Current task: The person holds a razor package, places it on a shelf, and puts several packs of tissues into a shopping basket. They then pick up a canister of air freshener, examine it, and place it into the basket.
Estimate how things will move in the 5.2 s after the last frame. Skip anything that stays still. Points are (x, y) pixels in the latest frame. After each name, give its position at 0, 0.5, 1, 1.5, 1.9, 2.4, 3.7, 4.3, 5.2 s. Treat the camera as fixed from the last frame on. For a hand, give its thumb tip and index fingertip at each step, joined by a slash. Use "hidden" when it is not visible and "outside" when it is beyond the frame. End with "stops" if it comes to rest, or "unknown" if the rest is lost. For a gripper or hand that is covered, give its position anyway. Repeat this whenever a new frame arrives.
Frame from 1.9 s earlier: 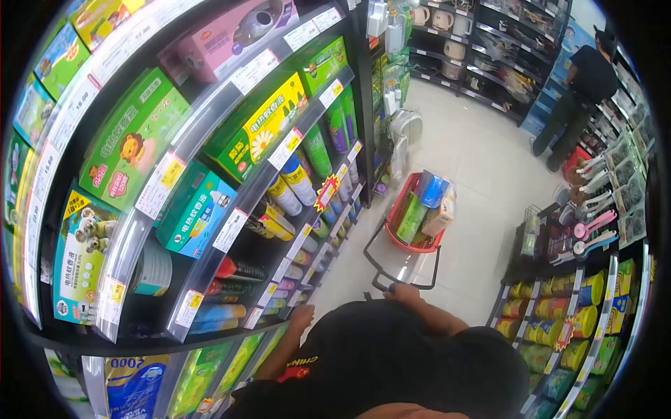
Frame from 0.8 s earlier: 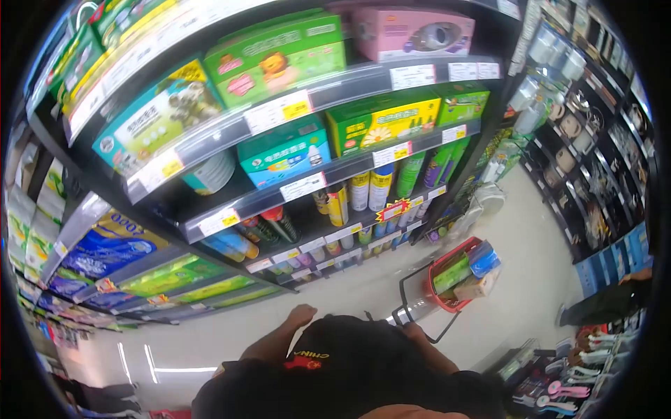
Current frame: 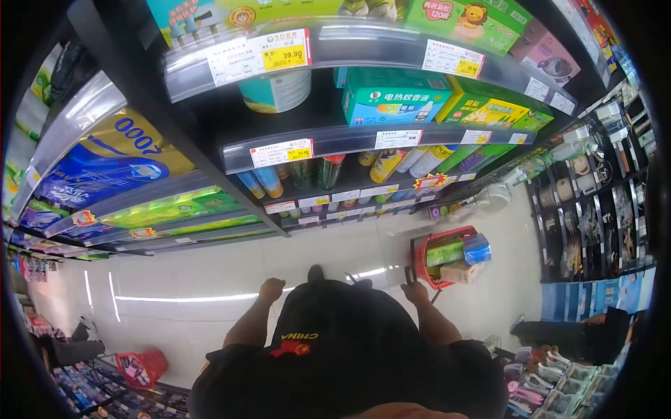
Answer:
red shopping basket with black handle: (448, 258) (438, 259) (440, 258) (440, 258) (439, 260) (437, 263) stops
left hand: (280, 286)/(281, 287) (292, 284)/(292, 284) (301, 281)/(300, 284) (305, 281)/(303, 281) (304, 285)/(302, 284) (301, 283)/(300, 284) (296, 279)/(293, 279) (296, 278)/(294, 279) (268, 192)/(249, 178)
right hand: (401, 285)/(409, 290) (381, 284)/(386, 284) (383, 280)/(388, 284) (391, 284)/(398, 287) (392, 296)/(398, 297) (392, 305)/(396, 300) (390, 285)/(392, 287) (387, 284)/(392, 288) (388, 291)/(389, 286)

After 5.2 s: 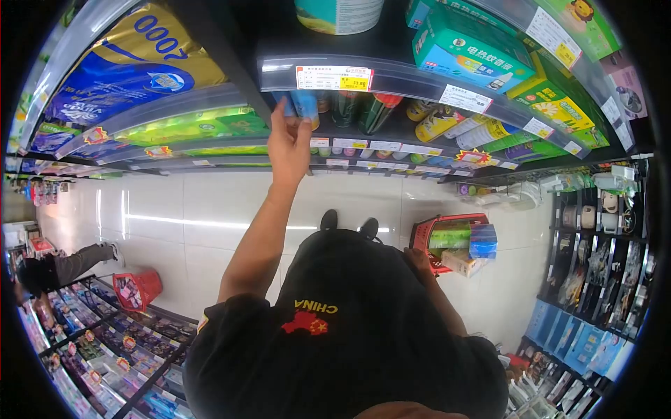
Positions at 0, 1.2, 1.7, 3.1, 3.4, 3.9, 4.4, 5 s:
blue and yellow air freshener can: (305, 107) (313, 115) (330, 139) (342, 203) (381, 211) (396, 235) (408, 248) (420, 245)
left hand: (306, 121)/(287, 102) (327, 121)/(307, 102) (338, 144)/(326, 120) (315, 159)/(323, 160) (364, 178)/(374, 167) (411, 220)/(403, 205) (432, 234)/(424, 219) (440, 250)/(436, 235)
right hand: (402, 258)/(405, 252) (403, 251)/(405, 254) (405, 251)/(406, 253) (373, 228)/(354, 229) (417, 235)/(382, 245) (423, 253)/(396, 268) (430, 287)/(412, 278) (431, 296)/(423, 276)

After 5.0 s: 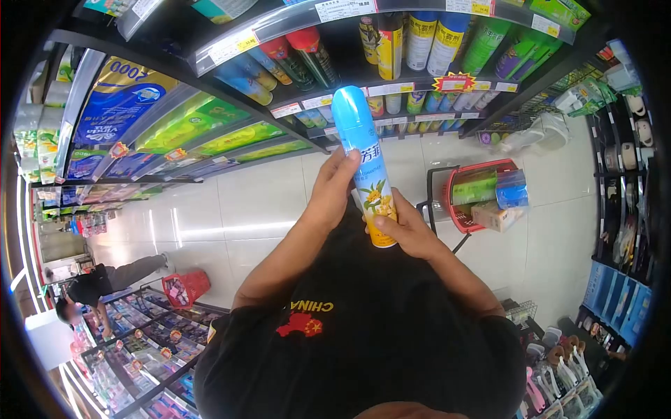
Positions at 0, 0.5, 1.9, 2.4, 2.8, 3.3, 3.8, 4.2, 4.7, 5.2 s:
blue and yellow air freshener can: (366, 166) (372, 170) (395, 163) (396, 162) (395, 164) (388, 165) (385, 164) (384, 165) stops
left hand: (354, 151)/(365, 144) (387, 195)/(379, 168) (399, 183)/(395, 163) (403, 182)/(396, 162) (400, 185)/(394, 164) (394, 186)/(390, 165) (391, 185)/(388, 166) stops
right hand: (376, 218)/(372, 199) (379, 224)/(382, 199) (409, 204)/(391, 195) (411, 200)/(392, 192) (409, 203)/(390, 194) (402, 205)/(387, 199) (399, 204)/(386, 200) (397, 206)/(384, 193) stops

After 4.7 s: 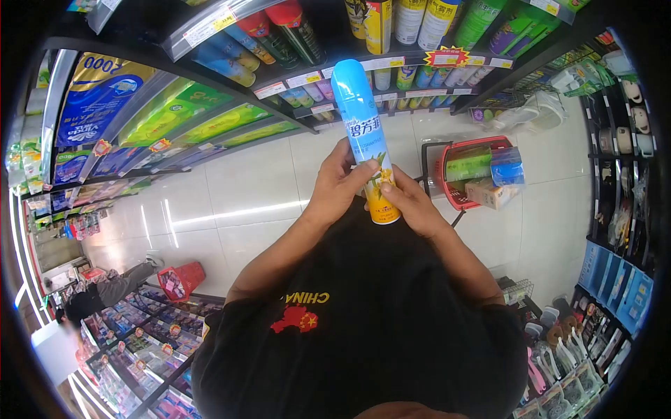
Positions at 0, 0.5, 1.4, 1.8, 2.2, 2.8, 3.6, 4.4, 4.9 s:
blue and yellow air freshener can: (366, 141) (370, 141) (367, 140) (367, 141) (360, 145) (311, 114) (243, 65) (247, 57) (251, 55)
red shopping basket with black handle: (477, 173) (477, 173) (477, 173) (477, 173) (477, 173) (477, 173) (464, 166) (456, 166) (459, 166)
left hand: (375, 162)/(371, 144) (380, 162)/(376, 143) (379, 149)/(375, 136) (380, 151)/(375, 137) (364, 139)/(361, 128) (297, 104)/(284, 97) (231, 59)/(216, 57) (233, 48)/(220, 52) (237, 51)/(224, 52)
right hand: (384, 185)/(370, 171) (387, 185)/(375, 172) (400, 174)/(381, 170) (399, 177)/(381, 171) (389, 185)/(378, 169) (386, 161)/(395, 148) (393, 182)/(399, 182) (389, 195)/(401, 191) (394, 199)/(406, 196)

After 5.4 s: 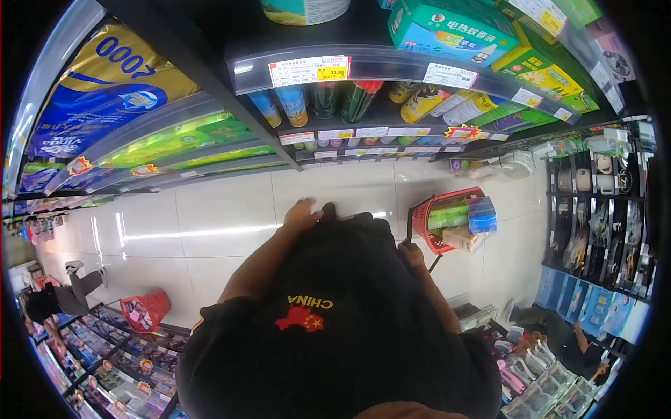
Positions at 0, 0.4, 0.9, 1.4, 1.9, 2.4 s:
left hand: (321, 213)/(313, 200) (281, 221)/(276, 224) (321, 203)/(314, 205) (285, 219)/(285, 217) (296, 210)/(292, 212) (295, 212)/(289, 212)
right hand: (400, 247)/(402, 247) (399, 244)/(402, 245) (398, 249)/(399, 247) (393, 243)/(392, 241) (393, 247)/(395, 247) (391, 241)/(390, 234)

